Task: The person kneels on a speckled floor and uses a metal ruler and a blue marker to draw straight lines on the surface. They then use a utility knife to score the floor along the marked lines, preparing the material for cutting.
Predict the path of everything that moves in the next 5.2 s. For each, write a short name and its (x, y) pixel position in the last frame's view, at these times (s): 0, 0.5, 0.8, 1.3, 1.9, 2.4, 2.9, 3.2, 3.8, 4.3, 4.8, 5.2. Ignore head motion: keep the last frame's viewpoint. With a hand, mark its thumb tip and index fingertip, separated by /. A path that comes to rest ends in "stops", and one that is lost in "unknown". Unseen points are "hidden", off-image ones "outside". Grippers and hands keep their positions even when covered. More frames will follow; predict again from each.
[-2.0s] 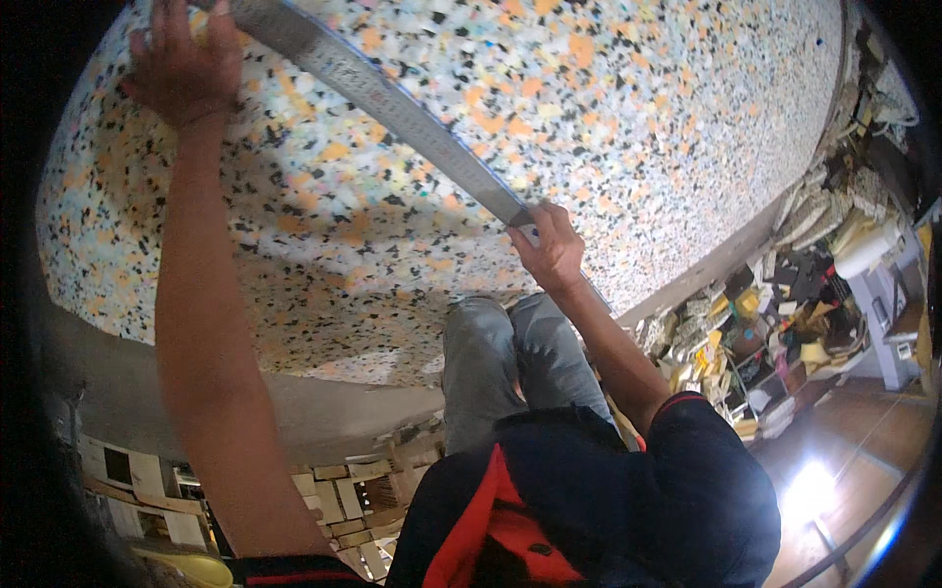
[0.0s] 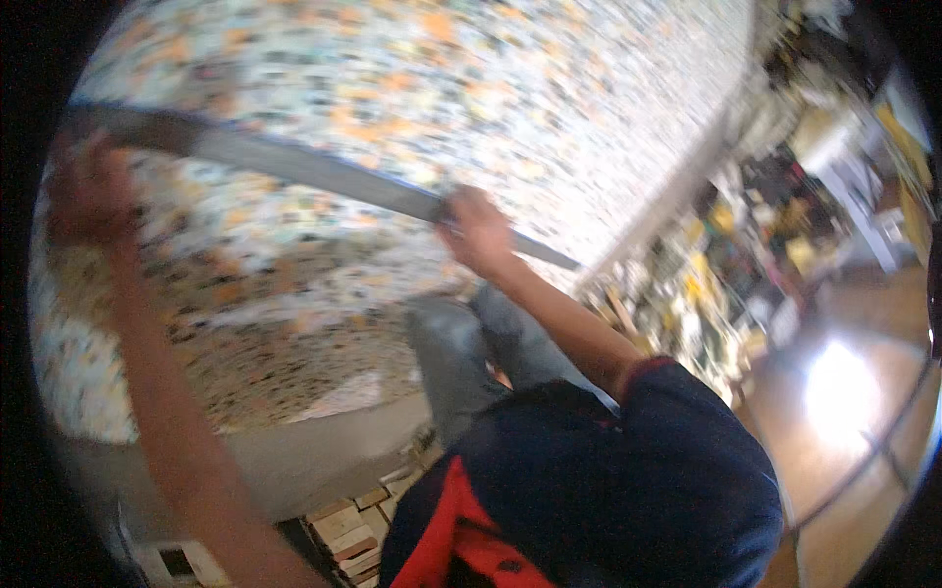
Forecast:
long metal ruler: (339, 176) (183, 111) (168, 103) (153, 98) (156, 96) (162, 106) (192, 116) (212, 128) (339, 129) (405, 169) (544, 308) (580, 371)
blue marker pen: (446, 212) (204, 5) hidden hidden hidden hidden hidden (244, 114) (482, 214) (487, 219) (561, 313) (584, 385)
left hand: (116, 125)/(90, 114) (131, 114)/(90, 111) (141, 111)/(95, 108) (142, 110)/(98, 105) (145, 107)/(101, 102) (140, 111)/(95, 105) (128, 113)/(87, 110) unknown
right hand: (440, 229)/(450, 199) (197, 27)/(201, 19) unknown

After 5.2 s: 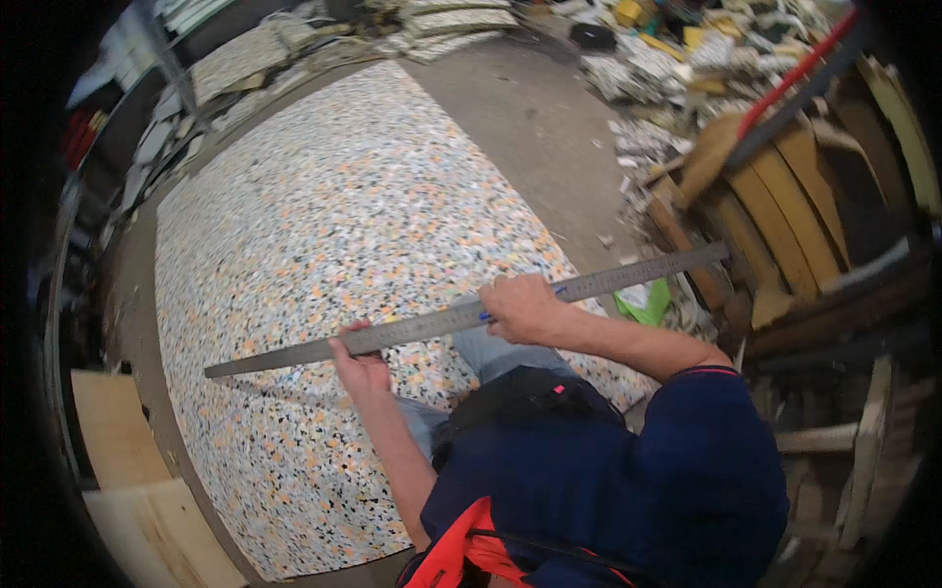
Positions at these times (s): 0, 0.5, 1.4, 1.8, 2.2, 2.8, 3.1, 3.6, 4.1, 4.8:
long metal ruler: (464, 318) (572, 253) (584, 273) (596, 210) (499, 130) (373, 134) (341, 121) (339, 135) (332, 141) (267, 109)
blue marker pen: (500, 313) (650, 292) (634, 352) (642, 285) (559, 184) (435, 136) (385, 114) (392, 120) (391, 105) (274, 96)
left hand: (329, 339)/(345, 328) (470, 250)/(465, 238) (486, 427)/(479, 430) (443, 367)/(437, 371) (375, 218)/(354, 218) (369, 209)/(348, 219) (379, 219)/(357, 224) (294, 154)/(278, 169) (294, 159)/(279, 168) (298, 156)/(286, 167)
right hand: (489, 330)/(495, 304) (637, 308)/(657, 298) (632, 360)/(639, 353) (636, 290)/(643, 284) (552, 189)/(555, 181) (430, 143)/(434, 135) (379, 124)/(387, 113) (387, 132)/(393, 119) (388, 110)/(390, 107) (274, 99)/(271, 94)

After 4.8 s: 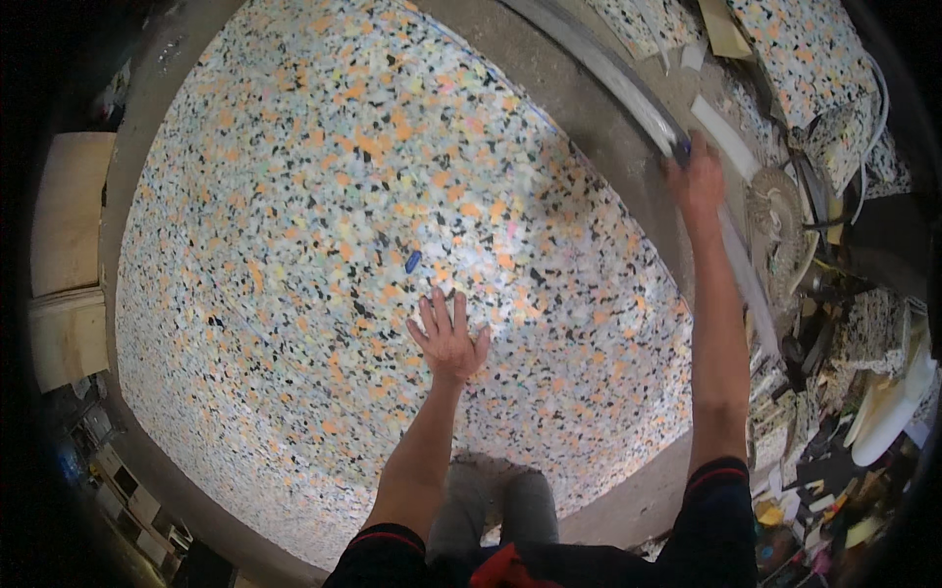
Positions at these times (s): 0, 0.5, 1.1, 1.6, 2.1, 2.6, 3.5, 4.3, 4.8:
blue marker pen: (681, 150) (662, 253) (622, 373) outside outside outside (715, 352) (729, 350) (729, 350)
small blue marker cap: (414, 262) (414, 262) (608, 404) outside outside outside (715, 347) (727, 340) (727, 340)
long knife with wooden handle: (749, 313) (749, 313) (749, 313) (749, 313) (749, 313) (749, 313) (749, 313) (749, 341) (703, 434)
left hand: (484, 324)/(455, 295) (497, 331)/(475, 300) (518, 325)/(489, 299) (552, 582)/(557, 569) outside outside (532, 496)/(508, 486) (514, 560)/(508, 560) (502, 563)/(488, 559)
right hand: (673, 150)/(691, 133) (434, 271)/(425, 247) (610, 386)/(615, 376) outside/(575, 585) outside outside (712, 361)/(720, 347) (717, 366)/(722, 351) (678, 433)/(683, 420)

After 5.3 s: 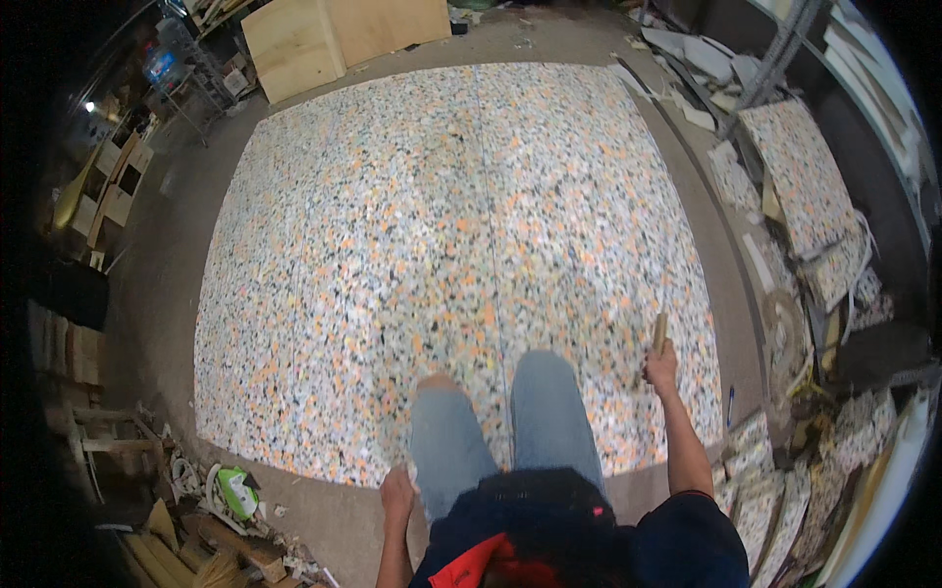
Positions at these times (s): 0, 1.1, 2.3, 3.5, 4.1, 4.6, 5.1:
long knife with wooden handle: (662, 313) (573, 209) (486, 94) (479, 90) stops
left hand: (403, 468)/(404, 470) (370, 197)/(360, 205) (472, 71)/(466, 78) stops
right hand: (651, 348)/(655, 341) (565, 236)/(578, 228) (484, 114)/(492, 101) (480, 111)/(483, 96) (480, 106)/(482, 92) stops

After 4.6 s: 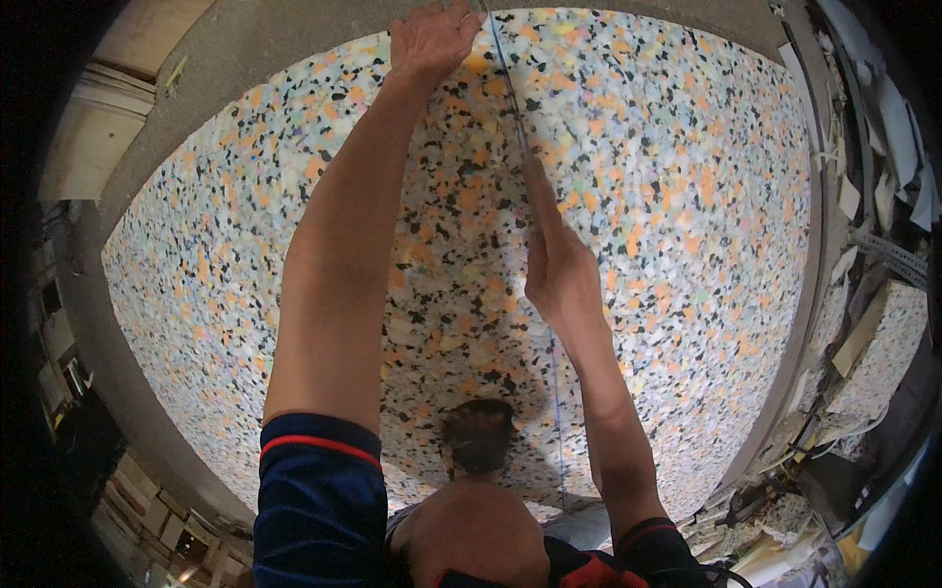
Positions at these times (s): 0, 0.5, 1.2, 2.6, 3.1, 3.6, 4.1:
long knife with wooden handle: (528, 156) (533, 172) (520, 118) (533, 185) (540, 218) (548, 256) (549, 284)
left hand: (476, 18)/(458, 11) (471, 18)/(457, 20) (477, 15)/(458, 2) (465, 18)/outside (457, 38)/outside (450, 33)/outside (446, 28)/outside
right hand: (539, 236)/(540, 171) (539, 243)/(548, 175) (536, 208)/(537, 142) (543, 269)/(549, 214) (548, 300)/(558, 252) (555, 333)/(565, 287) (555, 354)/(565, 312)

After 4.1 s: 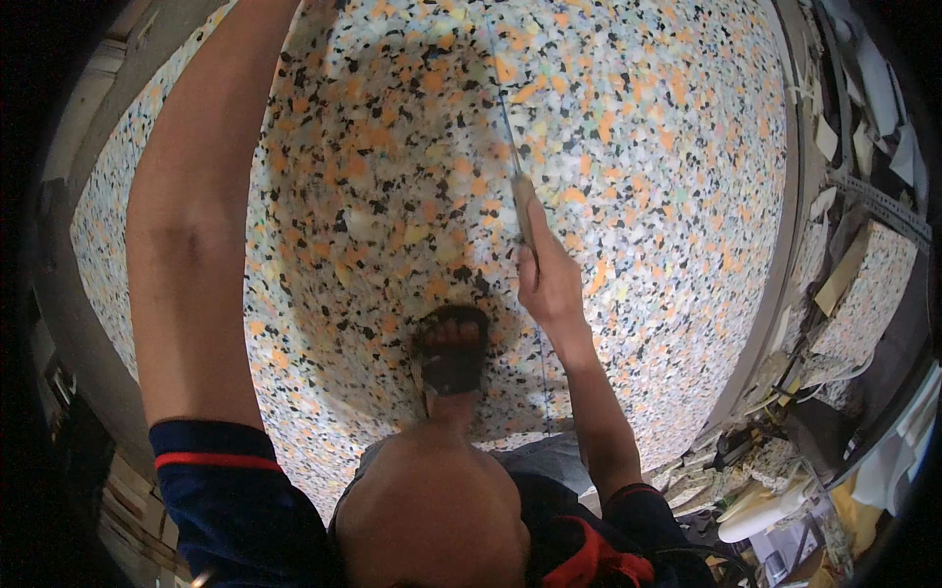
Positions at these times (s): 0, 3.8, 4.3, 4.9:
long knife with wooden handle: (520, 175) (528, 318) (531, 339) (603, 375)
right hand: (530, 252)/(538, 202) (534, 381)/(542, 350) (539, 395)/(541, 367) (595, 424)/(610, 395)

